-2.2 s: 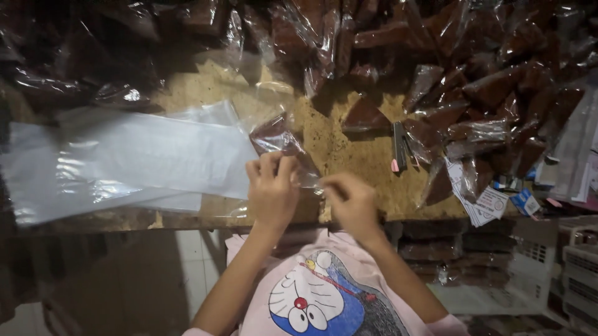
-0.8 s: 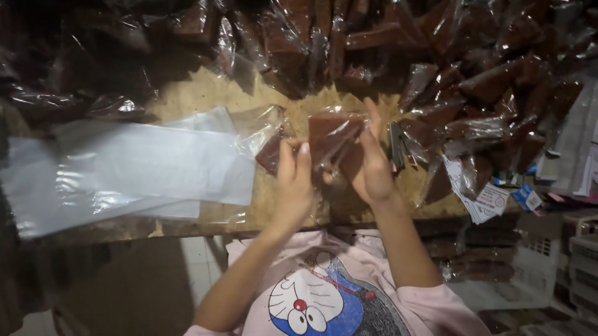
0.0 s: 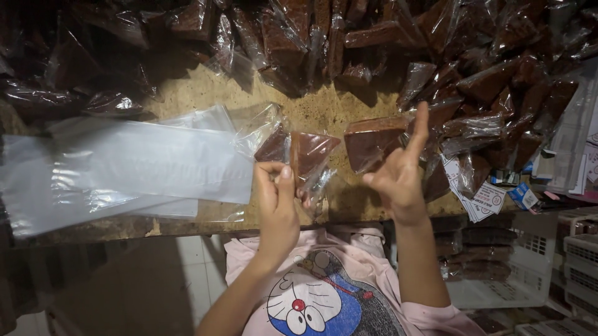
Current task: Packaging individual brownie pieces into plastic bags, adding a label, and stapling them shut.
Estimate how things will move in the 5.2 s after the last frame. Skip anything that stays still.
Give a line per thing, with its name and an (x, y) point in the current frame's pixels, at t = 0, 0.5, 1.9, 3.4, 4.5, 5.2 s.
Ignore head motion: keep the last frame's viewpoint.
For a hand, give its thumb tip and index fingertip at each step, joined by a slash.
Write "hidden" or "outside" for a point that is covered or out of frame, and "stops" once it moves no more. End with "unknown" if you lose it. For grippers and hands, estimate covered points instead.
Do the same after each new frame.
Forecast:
clear plastic bag of brownies: (285, 157) (285, 157) (285, 157) (285, 157) (294, 162) (299, 171)
wrapped brownie triangle: (313, 154) (329, 163) (370, 150) (416, 159) (367, 180) (335, 190)
wrapped brownie triangle: (353, 128) (353, 128) (353, 128) (386, 147) (384, 167) (334, 187)
left hand: (284, 169)/(289, 168) (326, 177)/(325, 178) (334, 182)/(333, 184) (371, 162)/(362, 142) (317, 194)/(322, 160) (321, 201)/(321, 199)
right hand: (363, 178)/(422, 105) (316, 185)/(370, 124) (372, 153)/(393, 137) (399, 168)/(424, 150) (354, 189)/(383, 150) (326, 196)/(332, 173)

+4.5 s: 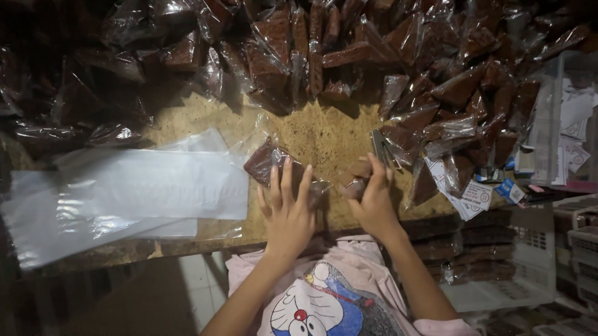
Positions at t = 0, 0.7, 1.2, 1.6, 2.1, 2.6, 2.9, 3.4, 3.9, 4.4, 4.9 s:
clear plastic bag of brownies: (283, 175) (290, 182) (277, 182) (272, 186) (277, 190) (277, 190) (277, 190) (277, 190) (277, 190) (273, 190) (278, 193)
wrapped brownie triangle: (356, 187) (326, 199) (294, 193) hidden hidden hidden hidden hidden hidden hidden hidden
wrapped brownie triangle: (363, 171) (319, 191) (288, 186) hidden hidden hidden hidden hidden hidden hidden hidden
wrapped brownie triangle: hidden (268, 95) (268, 95) (268, 95) (269, 80) (267, 107) (286, 165) (300, 184) (311, 202) (348, 192) (339, 228)
wrapped brownie triangle: (336, 92) (336, 92) (336, 92) (336, 92) (334, 98) (320, 116) (353, 165) (345, 170) (354, 187) (362, 181) (349, 223)
left hand: (309, 204)/(310, 170) (312, 209)/(312, 208) (327, 214)/(324, 212) (287, 177)/(274, 154) (267, 86)/(276, 69) (276, 93)/(271, 92) (280, 158)/(274, 148) (315, 212)/(296, 177) (337, 213)/(322, 210) (343, 231)/(299, 193) (326, 230)/(309, 194)
right hand: (344, 196)/(368, 157) (318, 205)/(322, 183) (313, 204)/(306, 191) (332, 177)/(333, 178) (342, 108)/(344, 89) (307, 118)/(327, 100) (344, 173)/(360, 154) (333, 177)/(339, 154) (362, 186)/(353, 167) (337, 208)/(362, 176) (336, 243)/(349, 210)

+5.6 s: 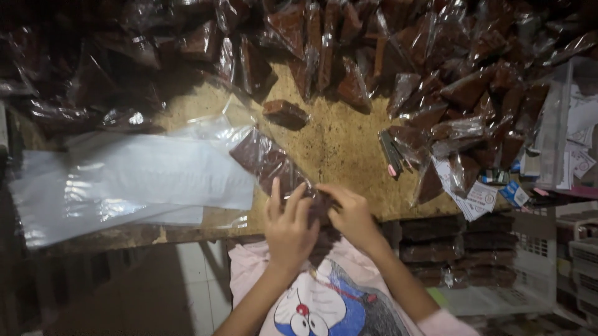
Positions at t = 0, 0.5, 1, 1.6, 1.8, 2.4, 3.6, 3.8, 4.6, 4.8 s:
clear plastic bag of brownies: (278, 173) (277, 147) (296, 164) (294, 166) (307, 174) (314, 162) (312, 165) (311, 166) (326, 174) (318, 170)
printed paper label: hidden hidden hidden hidden (482, 195) (511, 205) (349, 185) (345, 182) (339, 179) (334, 178)
left hand: (310, 206)/(309, 200) (297, 188)/(302, 193) (305, 141)/(261, 105) (326, 174)/(307, 142) (339, 183)/(319, 154) (343, 175)/(325, 145) (371, 210)/(369, 212) (372, 211)/(373, 209) (329, 165)/(317, 141) (336, 170)/(314, 139)
right hand: (327, 206)/(317, 189) (342, 199)/(342, 193) (324, 197)/(330, 175) (400, 206)/(397, 192) (492, 201)/(503, 204) (528, 217)/(535, 209) (363, 198)/(364, 194) (361, 198)/(366, 189) (344, 192)/(348, 198) (333, 192)/(336, 200)

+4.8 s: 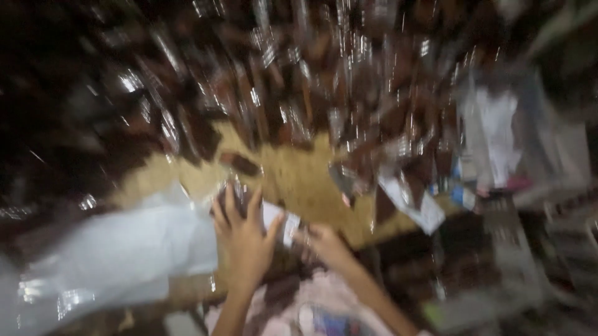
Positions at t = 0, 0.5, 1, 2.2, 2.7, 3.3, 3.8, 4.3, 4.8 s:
clear plastic bag of brownies: (269, 219) (249, 218) (249, 218) (259, 215) (265, 215) (327, 240) (380, 245) (358, 261) (353, 253)
printed paper label: (282, 225) (257, 224) (257, 224) (255, 211) (259, 207) hidden hidden hidden hidden
wrapped brownie triangle: hidden (252, 124) (275, 160) (293, 226) hidden hidden hidden hidden hidden
wrapped brownie triangle: (352, 170) (351, 166) (372, 163) (304, 232) hidden hidden hidden hidden hidden
left hand: (283, 216)/(258, 191) (271, 140)/(255, 120) (283, 167)/(270, 141) (300, 257)/(299, 255) (331, 259)/(331, 255) (345, 271)/(345, 220) (368, 261)/(369, 236) (360, 271)/(355, 233) (355, 264)/(351, 260)
right hand: (290, 236)/(296, 243) (346, 191)/(341, 162) (355, 164)/(358, 149) (300, 239)/(305, 219) (313, 236)/(309, 226) (359, 245)/(334, 235) (420, 249)/(421, 234) (381, 247)/(383, 268) (366, 271)/(362, 235)

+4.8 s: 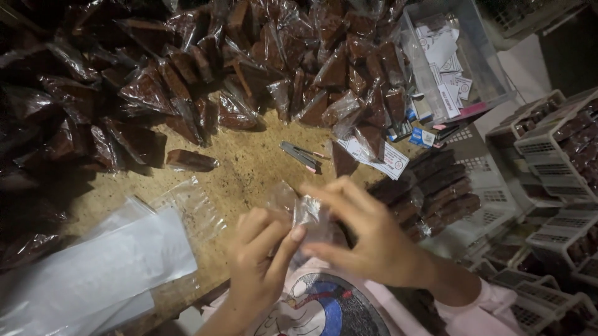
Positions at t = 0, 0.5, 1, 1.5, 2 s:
clear plastic bag of brownies: (301, 219) (287, 220) (279, 225) (278, 221) (276, 213)
small stapler with pink tip: (300, 157) (300, 157) (298, 150) (330, 205) (349, 193)
left hand: (303, 230)/(302, 227) (307, 232)/(293, 221) (296, 226)/(284, 229) (300, 218)/(286, 218) (326, 224)/(320, 209)
right hand: (313, 234)/(303, 200) (296, 212)/(295, 232) (296, 142)/(288, 148) (360, 214)/(319, 198) (395, 186)/(336, 191)

